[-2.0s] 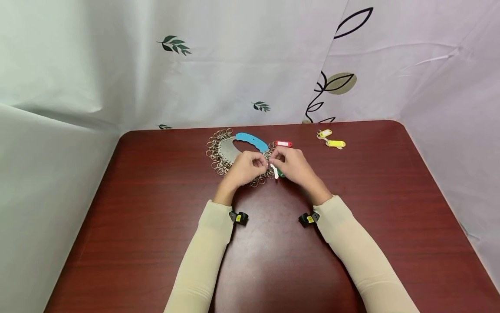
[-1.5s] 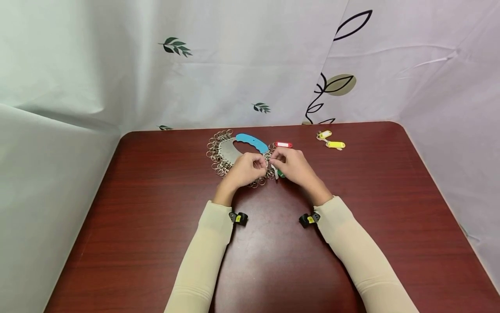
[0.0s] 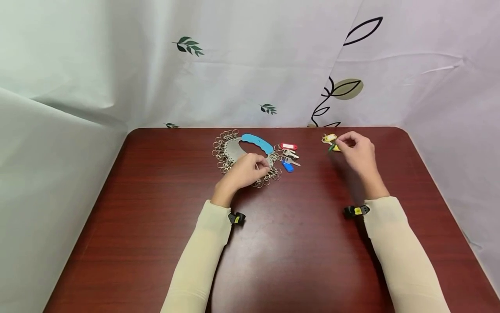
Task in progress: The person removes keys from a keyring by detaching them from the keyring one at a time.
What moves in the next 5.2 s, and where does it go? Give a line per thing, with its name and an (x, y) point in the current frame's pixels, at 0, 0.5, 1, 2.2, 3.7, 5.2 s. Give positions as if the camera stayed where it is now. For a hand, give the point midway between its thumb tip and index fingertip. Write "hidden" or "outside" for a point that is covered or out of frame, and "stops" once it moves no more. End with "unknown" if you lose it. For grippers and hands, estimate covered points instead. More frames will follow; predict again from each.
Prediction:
key with green tag: (332, 149) (350, 150) (348, 153) (343, 156) stops
key with blue tag: (289, 166) (289, 166) (289, 166) (289, 166) (290, 172) (279, 168)
left hand: (266, 170) (257, 166) (241, 169) (254, 173) (268, 169) (272, 163)
right hand: (337, 140) (357, 143) (352, 148) (289, 156) (284, 162) (279, 161)

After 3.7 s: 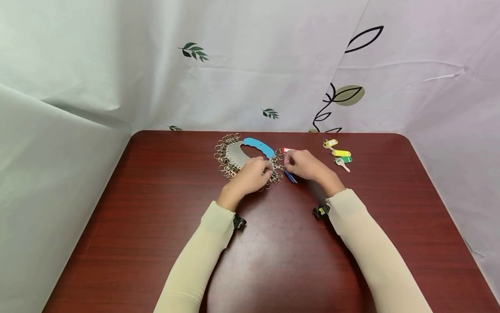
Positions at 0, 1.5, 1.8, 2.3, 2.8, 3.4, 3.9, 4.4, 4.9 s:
key with blue tag: (291, 177) (279, 172) stops

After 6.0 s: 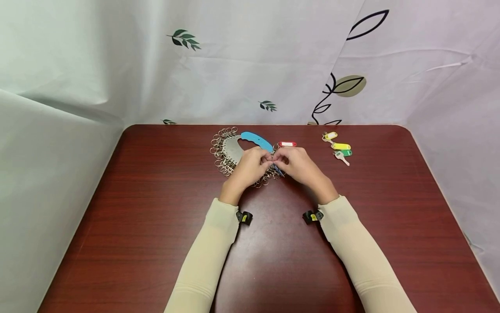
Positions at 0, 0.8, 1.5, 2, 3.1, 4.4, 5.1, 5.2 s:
key with blue tag: (278, 170) (278, 170) (278, 171) (280, 173) (278, 171) (292, 154) (344, 154) (351, 153)
left hand: (269, 163) (265, 164) (267, 164) (268, 166) (267, 165) (270, 166) (272, 170) (274, 172)
right hand: (271, 161) (273, 160) (273, 160) (274, 162) (273, 162) (294, 147) (350, 147) (356, 149)

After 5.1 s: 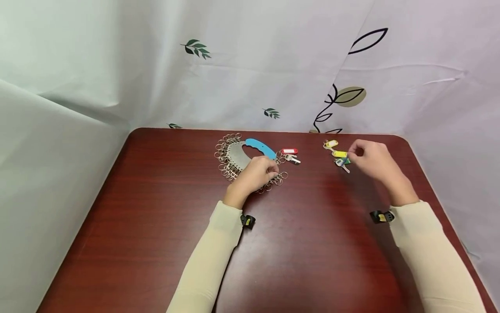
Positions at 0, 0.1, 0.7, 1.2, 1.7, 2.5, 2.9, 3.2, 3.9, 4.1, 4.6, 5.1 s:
key with blue tag: (345, 161) (351, 160) hidden hidden hidden (345, 172) stops
left hand: (275, 175) (276, 177) (266, 166) (250, 171) (241, 173) (248, 174) (253, 176) (256, 177) (265, 167) (271, 165) (276, 166) (274, 160)
right hand: (351, 154) (357, 157) (349, 166) (337, 170) (322, 158) (285, 158) (283, 163) (282, 164) (282, 164) (281, 163) (278, 161) (275, 164)

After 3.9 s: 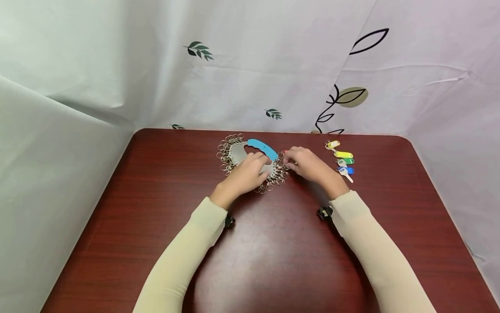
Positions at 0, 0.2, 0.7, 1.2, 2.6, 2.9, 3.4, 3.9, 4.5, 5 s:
left hand: (267, 168) (273, 165) (278, 166) (276, 160) (273, 163) (275, 164) (278, 169) (275, 166) stops

